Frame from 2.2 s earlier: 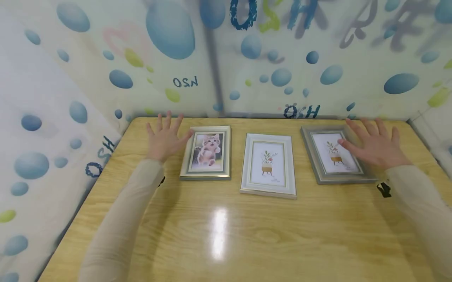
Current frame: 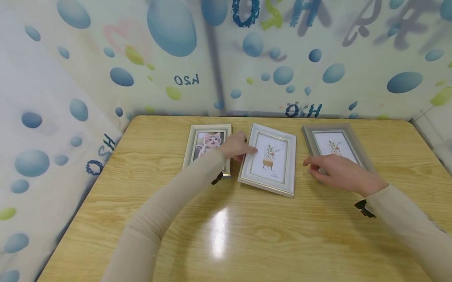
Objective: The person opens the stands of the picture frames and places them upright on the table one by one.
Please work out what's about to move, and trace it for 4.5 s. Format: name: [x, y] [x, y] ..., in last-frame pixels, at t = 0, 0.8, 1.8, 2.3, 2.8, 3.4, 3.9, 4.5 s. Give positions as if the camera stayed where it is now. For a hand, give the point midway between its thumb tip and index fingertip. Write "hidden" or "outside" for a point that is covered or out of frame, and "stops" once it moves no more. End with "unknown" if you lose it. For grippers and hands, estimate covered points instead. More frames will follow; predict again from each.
white picture frame with plant print: [269, 159] [270, 141] [273, 169] [267, 171] [267, 174] [266, 172] [267, 176] [270, 173]
left hand: [249, 150] [246, 132] [261, 141] [261, 146] [263, 148] [260, 145] [261, 149] [261, 145]
right hand: [302, 170] [305, 171] [284, 167] [268, 173] [261, 171] [263, 170] [266, 172] [269, 168]

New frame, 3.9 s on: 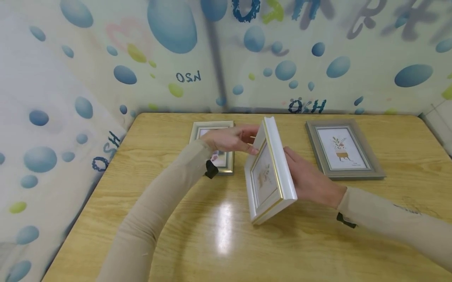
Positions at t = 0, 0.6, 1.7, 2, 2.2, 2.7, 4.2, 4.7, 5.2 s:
white picture frame with plant print: [268, 172] [271, 169] [270, 136] [272, 126] [271, 118] [268, 108] stops
left hand: [261, 146] [262, 142] [248, 117] [247, 115] [247, 111] [244, 102] [190, 132] [190, 142] [191, 145]
right hand: [266, 169] [270, 165] [309, 155] [311, 159] [309, 159] [301, 162] [293, 163] [292, 166] [293, 170]

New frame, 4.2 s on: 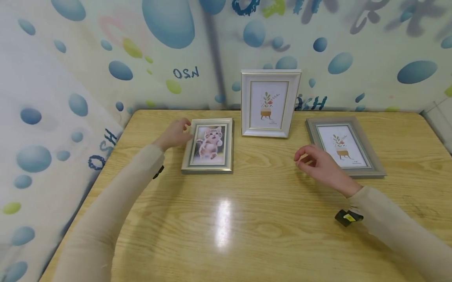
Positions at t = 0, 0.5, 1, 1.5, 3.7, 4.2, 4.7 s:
gold picture frame with kitten photo: [209, 145] [209, 145] [209, 146] [210, 145] [242, 157] [248, 159] [249, 163]
left hand: [188, 130] [188, 140] [189, 143] [190, 141] [228, 130] [236, 130] [239, 135]
right hand: [293, 162] [292, 165] [294, 169] [293, 171] [251, 157] unknown

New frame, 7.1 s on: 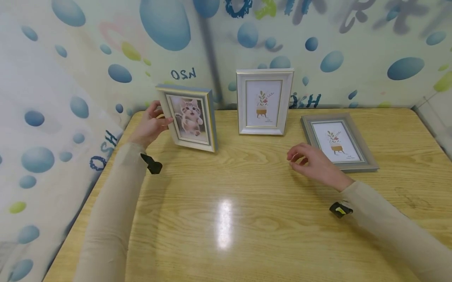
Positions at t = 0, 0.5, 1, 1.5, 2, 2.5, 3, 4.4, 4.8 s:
gold picture frame with kitten photo: [189, 118] [177, 110] stops
left hand: [168, 110] [155, 107] [153, 108] [146, 99] [137, 78] [144, 81] [154, 79] [226, 145] [228, 146]
right hand: [286, 162] [286, 164] [286, 166] [288, 166] [296, 158] [314, 147] [344, 138] unknown

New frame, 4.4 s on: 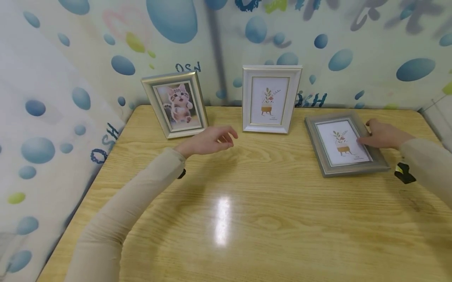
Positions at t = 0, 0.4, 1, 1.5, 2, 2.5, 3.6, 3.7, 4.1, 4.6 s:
gray picture frame with plant print: hidden hidden [323, 163] [299, 171] [288, 168] [289, 172] [303, 190] [303, 188] [308, 183] [307, 181]
left hand: [230, 142] [232, 144] [231, 147] [235, 152] [251, 162] [266, 179] [277, 194] [277, 194] [273, 191] [270, 187]

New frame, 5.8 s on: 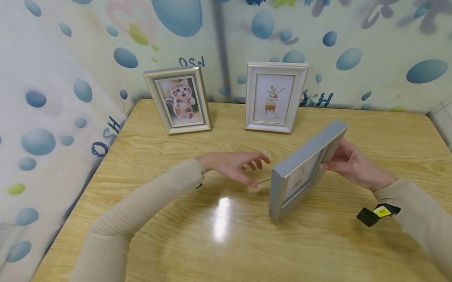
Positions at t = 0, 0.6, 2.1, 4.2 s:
gray picture frame with plant print: [305, 171] [309, 164] [334, 153] [362, 128]
left hand: [260, 174] [255, 176] [285, 157] [218, 153]
right hand: [316, 154] [323, 148] [355, 140] [383, 122]

